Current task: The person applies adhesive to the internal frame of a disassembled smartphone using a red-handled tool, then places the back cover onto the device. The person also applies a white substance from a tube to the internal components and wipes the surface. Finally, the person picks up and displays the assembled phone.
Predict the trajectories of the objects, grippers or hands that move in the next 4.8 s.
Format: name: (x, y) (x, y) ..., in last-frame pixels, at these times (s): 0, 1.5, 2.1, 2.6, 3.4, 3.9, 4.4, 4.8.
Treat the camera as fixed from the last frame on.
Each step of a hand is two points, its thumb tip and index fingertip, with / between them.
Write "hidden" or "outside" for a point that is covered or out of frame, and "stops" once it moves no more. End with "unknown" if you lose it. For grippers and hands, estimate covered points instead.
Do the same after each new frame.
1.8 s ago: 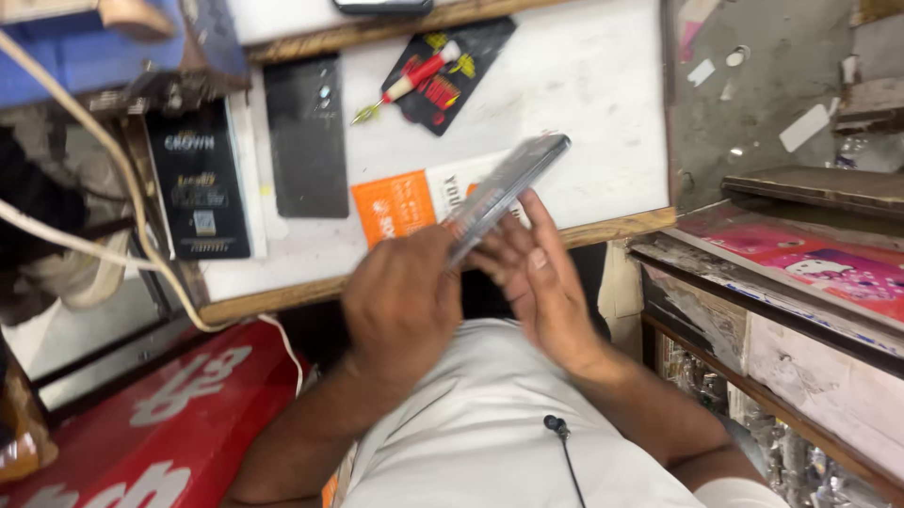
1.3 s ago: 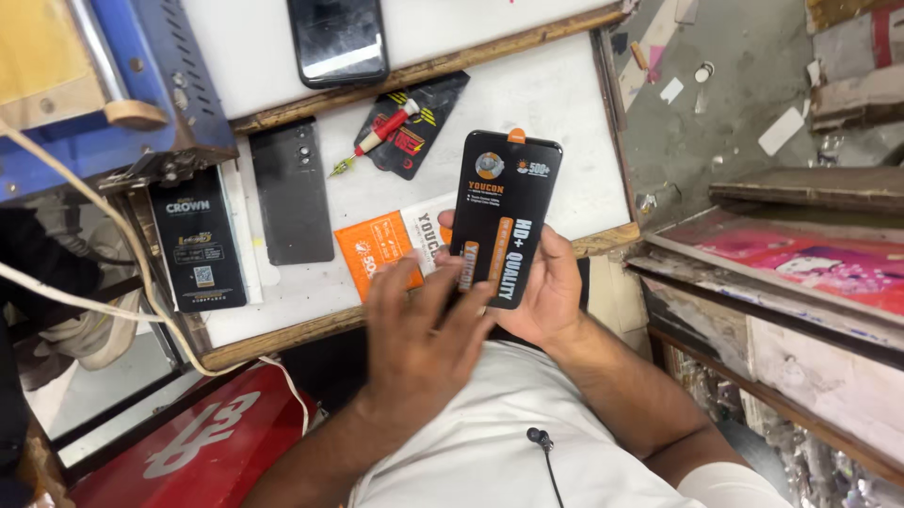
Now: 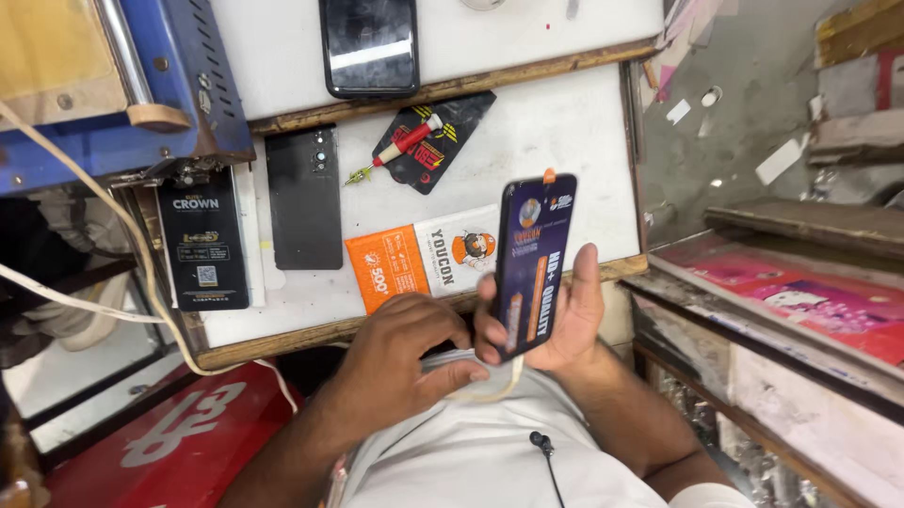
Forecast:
grey smartphone with printed screen protector: (535, 265) (195, 285) (398, 387) (397, 422) (253, 345) (282, 340) (279, 355) (277, 351)
white charging cable: (506, 384) (280, 393) (307, 469) (309, 459) (312, 443) (335, 431) (330, 443) (338, 430)
yellow rubber band: hidden hidden (408, 287) (404, 385) (237, 330) (268, 321) (268, 337) (267, 335)
left hand: (484, 378)/(462, 346) (181, 290)/(185, 244) (378, 391)/(392, 342) (369, 434)/(389, 395) (223, 386)/(182, 344) (250, 373)/(207, 342) (239, 374)/(204, 346) (230, 375)/(200, 357)
right hand: (594, 249)/(497, 270) outside (409, 333)/(415, 321) (465, 245)/(423, 282) (302, 316)/(296, 311) (319, 293)/(295, 247) (318, 320)/(291, 261) (314, 310)/(290, 247)

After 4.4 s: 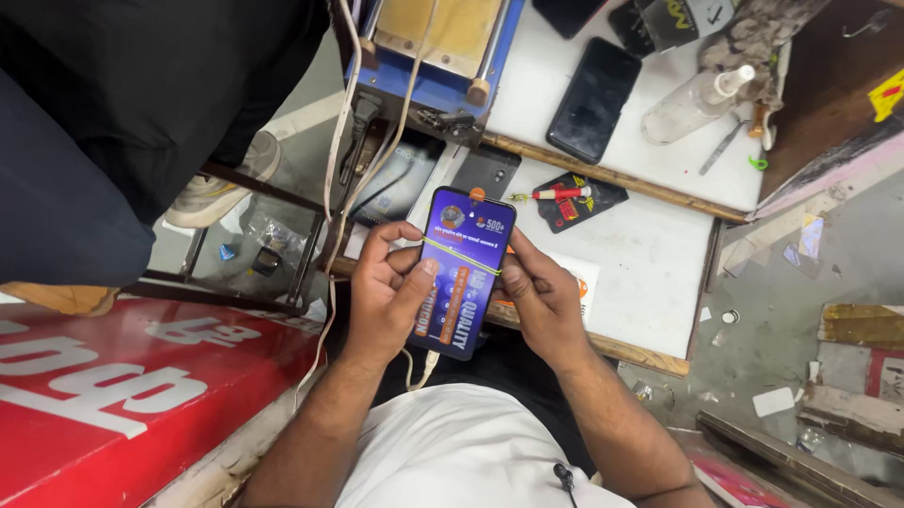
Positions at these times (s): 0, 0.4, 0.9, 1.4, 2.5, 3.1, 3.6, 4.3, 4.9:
grey smartphone with printed screen protector: (460, 274) (453, 272) (427, 256) (432, 254) (335, 236) (126, 24) hidden hidden hidden
opened smartphone with Crown screen protector: (395, 181) (395, 181) (395, 181) (395, 181) (395, 181) (395, 181) (395, 181) (407, 174) (414, 175)
white charging cable: (427, 370) (427, 369) (436, 358) (438, 356) (374, 383) (170, 201) (329, 186) stops
yellow rubber band: (463, 257) (456, 257) (427, 239) (431, 242) (334, 231) (129, 10) hidden hidden hidden
orange and white Youcon packet: (544, 286) (544, 286) (544, 286) (544, 286) (544, 286) (538, 284) (566, 275) (584, 278) (584, 279)
left hand: (433, 267)/(420, 234) (423, 264)/(408, 240) (380, 243)/(382, 212) (380, 255)/(379, 216) (381, 276)/(278, 193) (182, 103)/(76, 1) (118, 77)/(30, 72) (421, 213)/(406, 162) (398, 198)/(415, 160)
right hand: (510, 266)/(505, 221) (503, 260)/(501, 214) (459, 320)/(466, 220) (460, 309)/(476, 220) (404, 298)/(387, 242) (565, 321)/(568, 299) (589, 320)/(599, 284) (609, 323)/(616, 292) (598, 325)/(609, 290)

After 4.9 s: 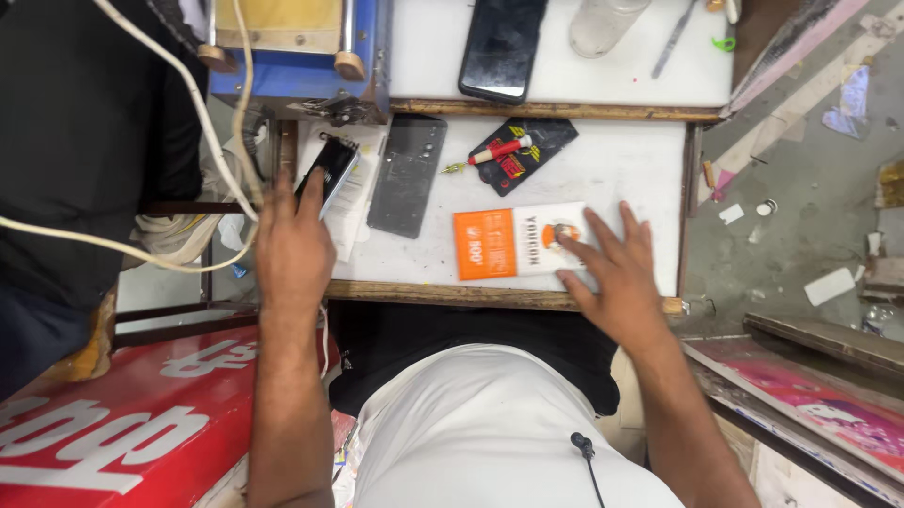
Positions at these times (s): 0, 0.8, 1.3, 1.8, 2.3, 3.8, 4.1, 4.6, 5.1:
opened smartphone with Crown screen protector: (323, 183) (528, 241) (525, 243) (526, 247) (526, 247) (526, 247) (526, 247) (531, 223) (513, 247)
black smartphone: (501, 37) (501, 37) (501, 37) (531, 30) (471, 32) outside stops
stained cloth rag: outside outside outside outside outside (518, 227) (603, 164) outside outside
orange and white Youcon packet: (520, 241) (550, 238) stops
left hand: (315, 213)/(315, 169) (515, 250)/(525, 210) (510, 283)/(526, 221) (567, 111)/(568, 51) (562, 85)/(558, 8) (513, 248)/(524, 207) (579, 226)/(615, 157) (500, 207)/(510, 184) (549, 238)/(551, 199)
right hand: (562, 276)/(562, 237) (597, 274)/(613, 229) (619, 242)/(618, 213) (629, 246)/(628, 224) (634, 245)/(631, 227) (557, 246)/(556, 227) (619, 168)/(615, 138) outside (640, 159)/(655, 142)

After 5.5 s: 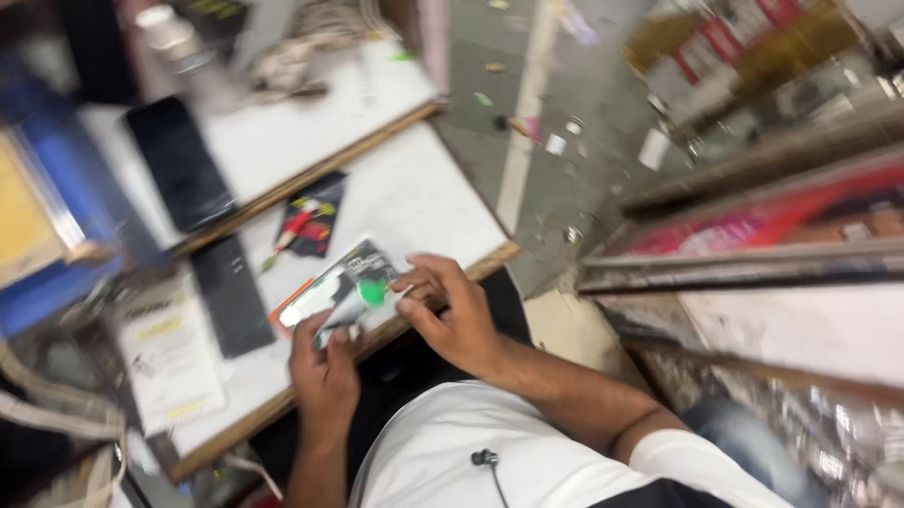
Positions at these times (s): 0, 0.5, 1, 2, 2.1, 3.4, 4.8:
opened smartphone with Crown screen protector: (339, 292) (339, 292) (339, 292) (405, 300) stops
white and green glue tube: (353, 303) (361, 316) (332, 316) (337, 357) (341, 355) (346, 353) (336, 348)
small glue cap: (400, 292) (502, 318) (512, 207) hidden hidden hidden hidden
left hand: (338, 328)/(337, 312) (348, 313)/(353, 316) (316, 326)/(318, 312) (314, 373)/(322, 346) (321, 370)/(326, 344) (317, 377)/(328, 345) (305, 366)/(317, 338)
right hand: (406, 302)/(413, 265) (517, 296)/(498, 299) (512, 217)/(511, 195) (402, 363)/(390, 324) (402, 362)/(390, 324) (410, 363)/(385, 343) (408, 365)/(385, 344)

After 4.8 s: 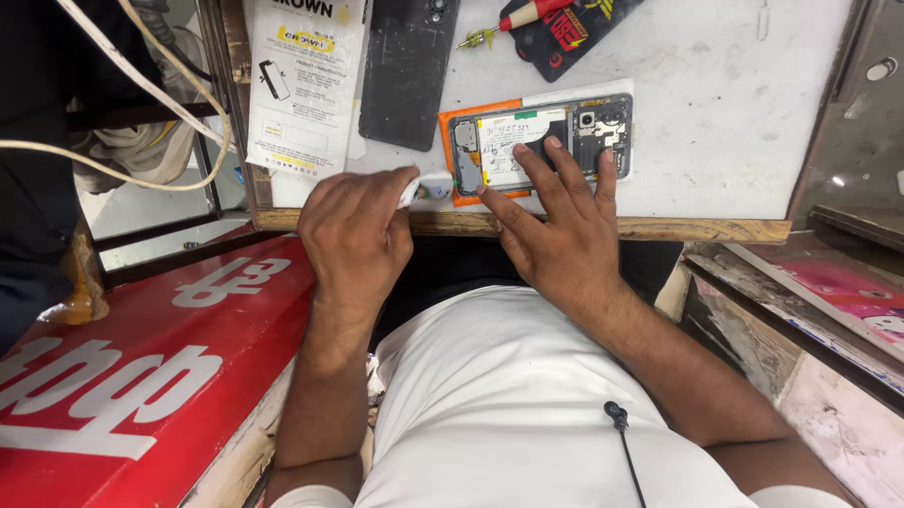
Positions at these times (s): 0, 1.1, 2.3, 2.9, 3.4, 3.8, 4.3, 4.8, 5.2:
white and green glue tube: (428, 188) (420, 155) (428, 121) (454, 117) (494, 108) (536, 103) (559, 101) (574, 129) (574, 143)
left hand: (384, 199)/(407, 169) (383, 168)/(401, 136) (383, 134)/(406, 99) (407, 132)/(432, 99) (444, 118)/(475, 83) (490, 103)/(523, 77) (511, 106)/(547, 77) (526, 132)/(566, 103) (527, 142)/(567, 116)
right hand: (503, 228)/(485, 196) (501, 226)/(483, 196) (500, 231)/(484, 200) (500, 232)/(482, 200) (503, 233)/(488, 202) (504, 233)/(490, 204) (517, 236)/(508, 213) (733, 158)/(727, 143) (711, 138)/(707, 124)

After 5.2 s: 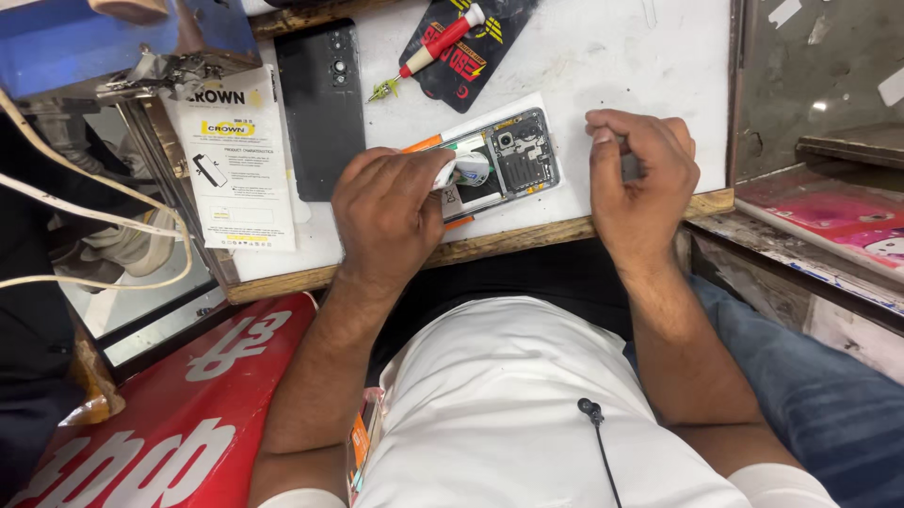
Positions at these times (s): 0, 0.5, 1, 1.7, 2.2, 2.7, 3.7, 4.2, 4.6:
white and green glue tube: (465, 171) (474, 177) (480, 201) (448, 212) (425, 219) (406, 228) (408, 222) (483, 193) (485, 190)
left hand: (424, 179)/(444, 150) (436, 185)/(455, 159) (442, 211)/(466, 185) (408, 217)/(432, 198) (396, 221)/(408, 204) (377, 225)/(387, 213) (376, 228)/(394, 196) (441, 197)/(476, 175) (442, 193)/(481, 170)
right hand: (602, 129)/(592, 118) (592, 134)/(582, 123) (591, 132)/(581, 122) (590, 136)/(577, 128) (586, 138)/(577, 130) (585, 138)/(576, 133) (624, 205)/(612, 200) outside outside

